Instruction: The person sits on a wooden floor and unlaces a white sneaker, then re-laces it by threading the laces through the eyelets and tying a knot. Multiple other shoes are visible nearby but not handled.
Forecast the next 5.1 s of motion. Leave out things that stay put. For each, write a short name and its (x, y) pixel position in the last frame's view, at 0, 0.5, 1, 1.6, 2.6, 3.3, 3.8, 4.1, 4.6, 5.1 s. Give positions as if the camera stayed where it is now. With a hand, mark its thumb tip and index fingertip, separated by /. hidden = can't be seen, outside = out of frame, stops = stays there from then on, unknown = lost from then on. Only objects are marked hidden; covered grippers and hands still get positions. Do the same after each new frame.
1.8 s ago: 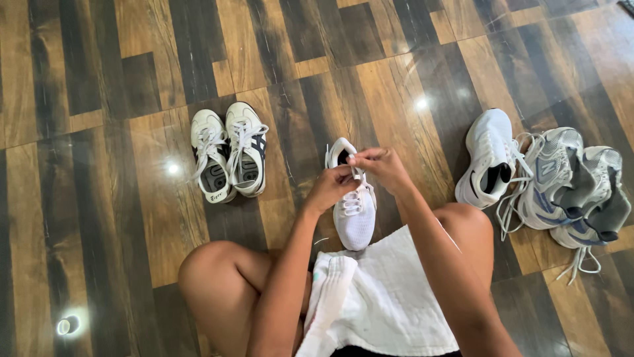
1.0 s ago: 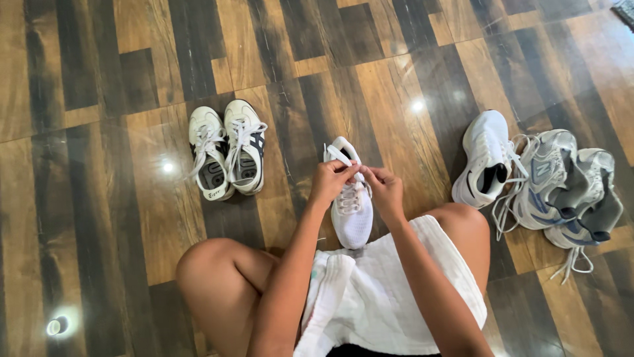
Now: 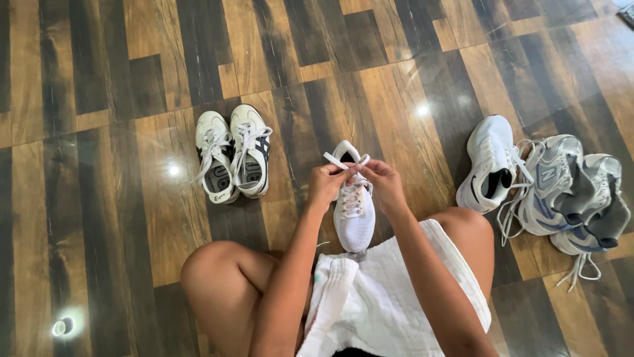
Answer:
left hand: (355, 169)/(355, 166) (352, 169)/(353, 167) (351, 172)/(352, 170) (351, 175)/(349, 168) (350, 179)/(350, 173) (355, 183)/(354, 177) (345, 188)/(343, 183) (340, 189)/(338, 183) (333, 186)/(332, 183) (334, 183)/(331, 181)
right hand: (364, 169)/(362, 167) (366, 167)/(365, 162) (353, 190)/(354, 185) (351, 182)/(356, 175) (357, 184)/(358, 166) (372, 174)/(370, 170) (398, 173)/(402, 165) (405, 173)/(411, 165) (411, 176)/(418, 171) (407, 178)/(408, 172)

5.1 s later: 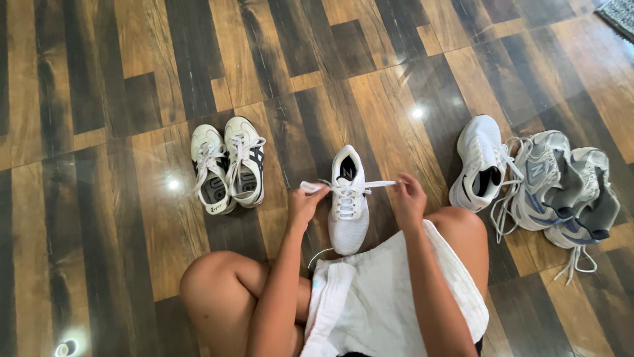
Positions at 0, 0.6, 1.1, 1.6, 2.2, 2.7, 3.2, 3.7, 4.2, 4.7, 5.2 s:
white Nike sneaker: (348, 201) (344, 197) (343, 181) (327, 169) (294, 155) stops
white Nike sneaker: (478, 164) (478, 164) (478, 164) (478, 164) (478, 164) (474, 152) (473, 135) (462, 137) (449, 144) (387, 152) (378, 172)
loose white shoelace: hidden hidden hidden hidden hidden (501, 162) (499, 151) (492, 155) (463, 156) (426, 141) (401, 174)
left hand: (328, 188)/(325, 187) (342, 168)/(335, 178) (319, 173)/(319, 157) (324, 191)/(311, 178) (290, 181)/(277, 164) (397, 178)/(400, 164) (479, 161)/(490, 148) (459, 161)/(465, 150) (442, 161)/(449, 156) (392, 149)/(387, 146) (351, 183)/(340, 164)
right hand: (400, 181)/(400, 175) (338, 227)/(348, 208) (357, 218)/(357, 213) (341, 197)/(346, 177) (311, 179)/(317, 160) (452, 158)/(463, 155) (478, 168)/(477, 161) (462, 169)/(490, 165) (457, 163)/(466, 153) (431, 142)/(431, 138) (396, 172)/(395, 169)

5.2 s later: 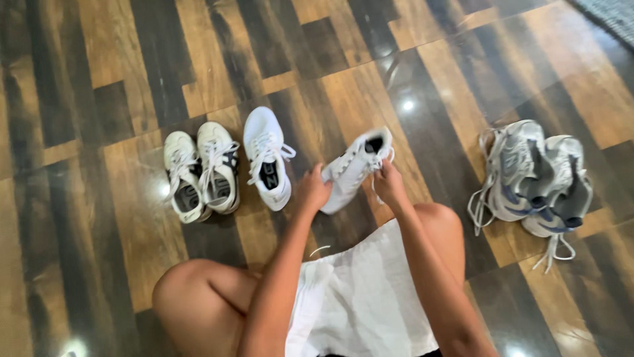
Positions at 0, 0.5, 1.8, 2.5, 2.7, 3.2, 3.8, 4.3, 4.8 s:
white Nike sneaker: (355, 171) (333, 164) stops
loose white shoelace: (380, 171) (350, 165) (326, 224) (317, 234) (316, 236) (312, 230) (333, 203) (320, 219) (324, 220)
left hand: (330, 181)/(319, 163) (328, 186)/(326, 182) (330, 213)/(333, 206) (326, 216)/(328, 218) (323, 221)/(324, 222) (305, 227)/(304, 229) (272, 227)/(272, 228) (319, 224)/(320, 221) (311, 229)/(310, 229)
right hand: (376, 169)/(375, 165) (354, 174)/(358, 173) (334, 215)/(329, 216) (327, 225)/(331, 221) (328, 224)/(329, 221) (354, 220)/(351, 218) (423, 175)/(424, 170) (323, 211)/(318, 204) (353, 204)/(355, 202)

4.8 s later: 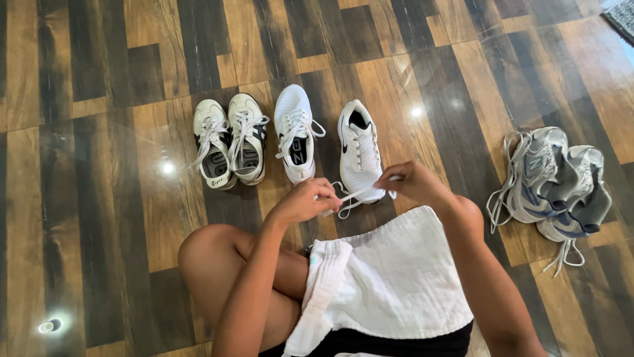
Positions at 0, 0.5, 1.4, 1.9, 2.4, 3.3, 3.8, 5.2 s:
loose white shoelace: (354, 196) (368, 189) (359, 197) (375, 193) (371, 191) (369, 198) stops
left hand: (339, 205)/(336, 206) (321, 206)/(317, 209) (325, 199)/(315, 200) (348, 195)/(337, 194) (356, 186)/(348, 186) (364, 149)/(354, 136) (363, 149)/(352, 138) (343, 172)/(344, 168)
right hand: (380, 186)/(380, 185) (424, 175)/(425, 174) (394, 186)/(388, 173) (353, 195)/(346, 202) (359, 187)/(353, 192) (363, 184)/(361, 186) (360, 183)/(357, 184) (349, 182)/(343, 181)

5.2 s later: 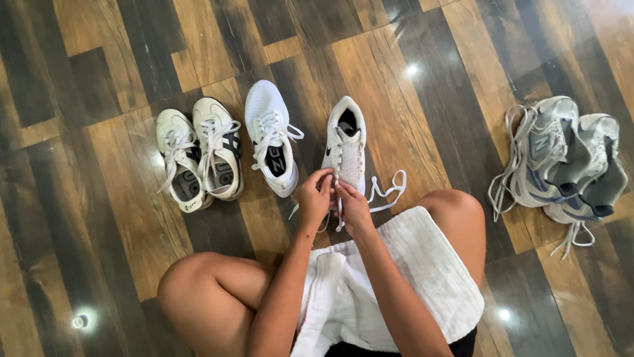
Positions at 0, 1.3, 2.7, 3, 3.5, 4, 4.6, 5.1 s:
white Nike sneaker: (345, 153) (346, 151) (330, 147) (327, 151) (326, 171) stops
loose white shoelace: (362, 200) (358, 200) (335, 195) (332, 194) (333, 192) (338, 197) (336, 210) (330, 210)
left hand: (331, 176)/(332, 170) (336, 165)/(332, 166) (315, 176)/(307, 164) (327, 189)/(309, 169) (335, 209)/(317, 190) (327, 202)/(328, 198) (335, 201)/(337, 199) (307, 184)/(312, 186)
right hand: (340, 183)/(333, 181) (344, 181)/(336, 183) (339, 176)/(339, 169) (317, 147)/(322, 144) (305, 102)/(316, 85) (345, 203)/(352, 201) (342, 208)/(341, 204) (358, 227)/(354, 230)

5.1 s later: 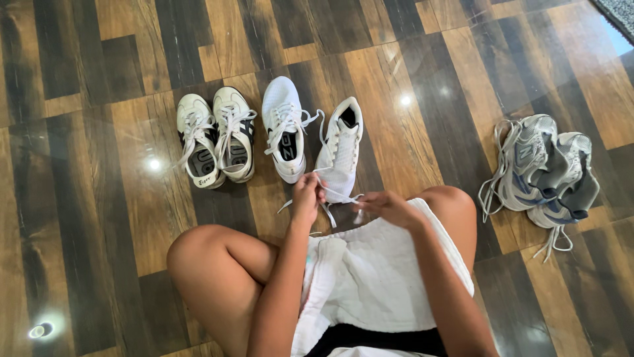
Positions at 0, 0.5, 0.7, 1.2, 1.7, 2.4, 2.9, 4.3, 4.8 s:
loose white shoelace: (334, 195) (344, 199) (342, 199) (330, 186) (330, 189) (334, 195) (311, 186) (296, 192) (296, 195)
left hand: (313, 174)/(318, 176) (348, 182)/(345, 176) (354, 176)/(344, 193) (298, 152)/(286, 170) (325, 163)/(307, 181) (340, 178)/(320, 191) (257, 159)/(243, 184) (344, 192)/(342, 187) (342, 191)/(338, 188)
right hand: (360, 207)/(356, 211) (360, 203)/(355, 206) (352, 201)/(346, 206) (383, 201)/(377, 207) (363, 199)/(358, 203) (355, 200)/(353, 202) (392, 199)/(388, 202) (347, 191)/(354, 194) (343, 159)/(362, 127)

